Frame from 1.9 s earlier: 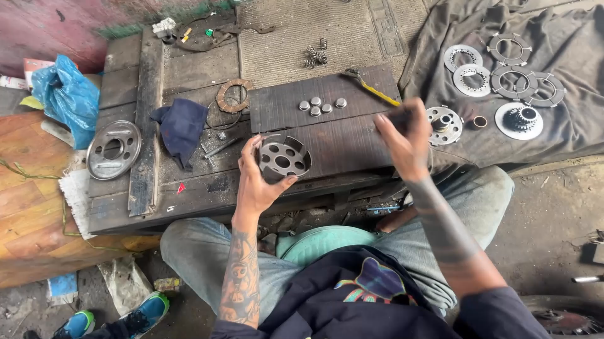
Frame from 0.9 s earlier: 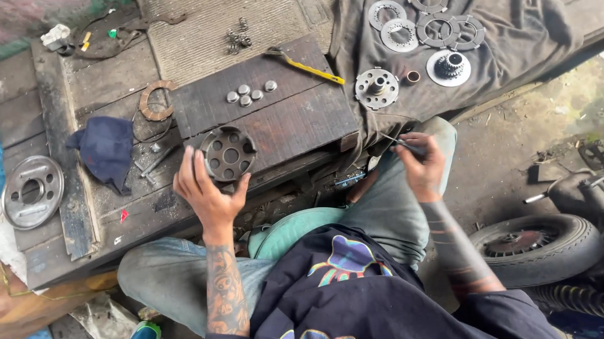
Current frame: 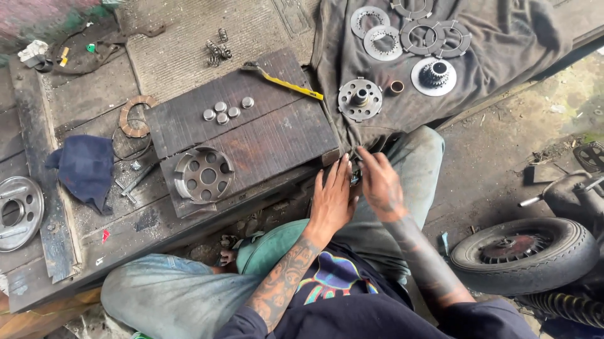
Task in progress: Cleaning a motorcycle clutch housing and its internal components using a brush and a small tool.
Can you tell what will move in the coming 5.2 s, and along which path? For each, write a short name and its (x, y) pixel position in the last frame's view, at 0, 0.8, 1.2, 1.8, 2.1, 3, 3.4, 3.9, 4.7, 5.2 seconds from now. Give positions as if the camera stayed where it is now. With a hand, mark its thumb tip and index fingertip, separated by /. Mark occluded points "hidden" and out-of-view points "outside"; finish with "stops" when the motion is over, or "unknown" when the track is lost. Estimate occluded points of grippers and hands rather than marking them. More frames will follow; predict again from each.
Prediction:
thin black-handled pick tool: (360, 165) (360, 172) (396, 164) (292, 155) (255, 121) (213, 94) stops
yellow-handled brush: (285, 83) (285, 83) (285, 83) (285, 83) (285, 83) (285, 83) (287, 76) (244, 175) (220, 169) (220, 167)
left hand: (356, 200)/(350, 164) (356, 197)/(351, 165) (310, 234)/(315, 214) (230, 198)/(167, 165) (229, 198)/(166, 165) (226, 195)/(166, 165) (230, 205)/(169, 166) (229, 206)/(174, 165) stops
right hand: (363, 164)/(359, 150) (365, 173)/(361, 158) (398, 178)/(399, 166) (305, 160)/(299, 149) (271, 122)/(263, 116) (273, 74)/(267, 54) (305, 89)/(305, 78) (265, 186)/(261, 180) (243, 181)/(237, 172) (251, 183)/(238, 173)

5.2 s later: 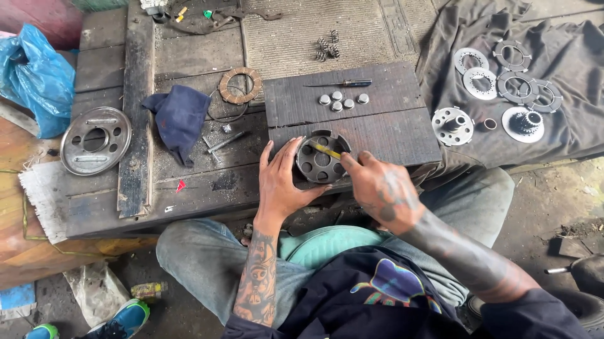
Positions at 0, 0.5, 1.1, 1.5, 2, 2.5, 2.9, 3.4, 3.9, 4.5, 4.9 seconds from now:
yellow-handled brush: (329, 152) (326, 153) (319, 145) (325, 152) (319, 162) (325, 160) (322, 156) (344, 132) (345, 120) (362, 119) (350, 135)
left hand: (330, 188)/(301, 138) (328, 185)/(301, 140) (327, 180)/(301, 139) (327, 180)/(299, 137) (332, 180)/(294, 133) (335, 176)/(294, 133) (332, 176)/(294, 133) (333, 176)/(300, 137) (345, 174)/(310, 124) (334, 185)/(318, 120) (332, 190)/(322, 122)
right hand: (358, 174)/(344, 162) (350, 187)/(339, 162) (343, 175)/(332, 152) (351, 178)/(335, 156) (341, 183)/(333, 171) (350, 168)/(338, 161) (342, 162)/(332, 158) (361, 138)/(361, 131) (357, 111)/(351, 105) (377, 110)/(372, 110) (363, 124)/(357, 127)

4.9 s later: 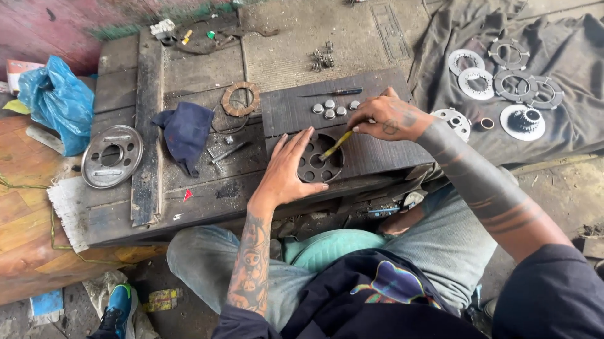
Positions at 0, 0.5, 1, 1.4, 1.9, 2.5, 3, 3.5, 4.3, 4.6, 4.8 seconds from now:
yellow-handled brush: (343, 139) (355, 133) (338, 132) (335, 148) (330, 148) (335, 124) (345, 115) (339, 127) (339, 134) (346, 124) (351, 120)
left hand: (325, 193)/(313, 128) (326, 192)/(314, 128) (329, 189)/(307, 122) (332, 189)/(301, 123) (328, 186)/(297, 121) (326, 183)/(306, 124) (320, 187)/(312, 128) (332, 189)/(305, 123) stops
right hand: (354, 128)/(349, 132) (367, 125)/(363, 122) (354, 131)/(351, 124) (353, 174)/(342, 152) (365, 150)/(346, 143) (349, 108)/(338, 115) (359, 101)/(349, 108) (339, 121)/(342, 116) (343, 128)/(343, 120) (351, 118)/(353, 109) (356, 115)/(357, 107)

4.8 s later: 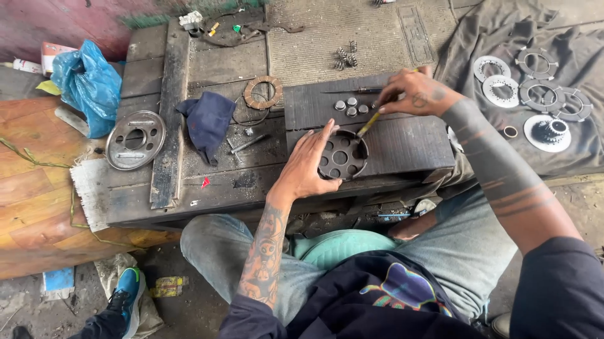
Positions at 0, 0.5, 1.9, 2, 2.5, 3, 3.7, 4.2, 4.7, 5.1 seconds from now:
yellow-handled brush: (373, 120) (376, 119) (388, 118) (370, 136) (364, 145) (371, 139) (361, 131) (357, 123) (366, 124) (375, 109)
left hand: (340, 185)/(332, 119) (348, 185)/(327, 119) (347, 185)/(330, 121) (347, 184)/(331, 121) (346, 184)/(333, 123) (340, 182)/(328, 122) (334, 176)/(327, 119) (331, 174)/(326, 116) (327, 168)/(329, 120) (333, 164)/(332, 122)
right hand: (378, 114)/(380, 107) (382, 116)/(385, 108) (400, 113)/(403, 108) (376, 132)/(379, 123) (368, 138)/(370, 133) (377, 131)/(378, 124) (366, 126)/(366, 116) (366, 110)/(359, 106) (374, 121)/(373, 109) (385, 105)/(390, 98)

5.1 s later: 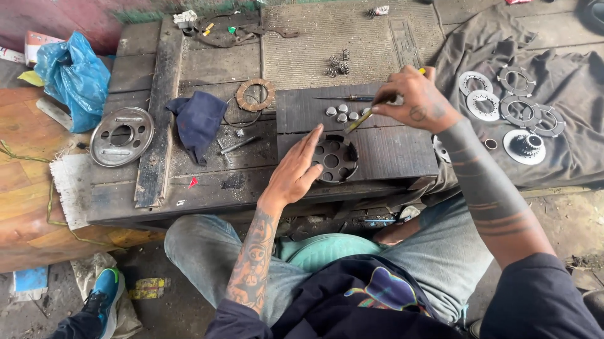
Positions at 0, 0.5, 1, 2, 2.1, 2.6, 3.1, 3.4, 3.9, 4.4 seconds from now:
yellow-handled brush: (364, 117) (353, 134) (350, 145) (364, 135) (352, 147) (342, 140) (355, 136) (353, 145) (356, 144) (350, 150)
left hand: (322, 168)/(322, 128) (338, 184)/(321, 126) (335, 185)/(322, 126) (335, 183)/(314, 121) (334, 184)/(315, 121) (326, 182)/(314, 123) (316, 172)/(327, 126) (314, 168)/(331, 131) (316, 165)/(329, 126) (319, 165)/(331, 127)
right hand: (374, 113)/(379, 106) (358, 128)/(364, 122) (356, 139)/(362, 136) (375, 131)/(378, 122) (363, 143)/(366, 135) (350, 132)/(354, 127) (365, 131)/(368, 124) (361, 139)/(363, 134) (366, 140)/(368, 131) (360, 145)/(364, 135)

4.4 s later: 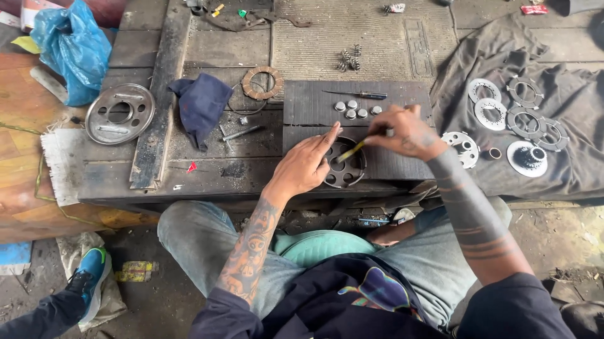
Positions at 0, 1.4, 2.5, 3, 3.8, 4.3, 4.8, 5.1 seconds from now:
yellow-handled brush: (356, 149) (348, 143) (339, 136) (341, 133) (357, 133) (360, 135) (354, 143) (355, 128)
left hand: (324, 161)/(340, 123) (353, 187)/(317, 143) (353, 176)/(306, 137) (350, 175)/(314, 135) (350, 174)/(329, 157) stops
right hand: (367, 144)/(371, 134) (354, 135)/(357, 129) (348, 132)/(355, 125) (352, 129)/(358, 123) (365, 131)/(371, 130) (370, 134)/(372, 137) (364, 142)/(369, 138) (358, 120)/(362, 115)

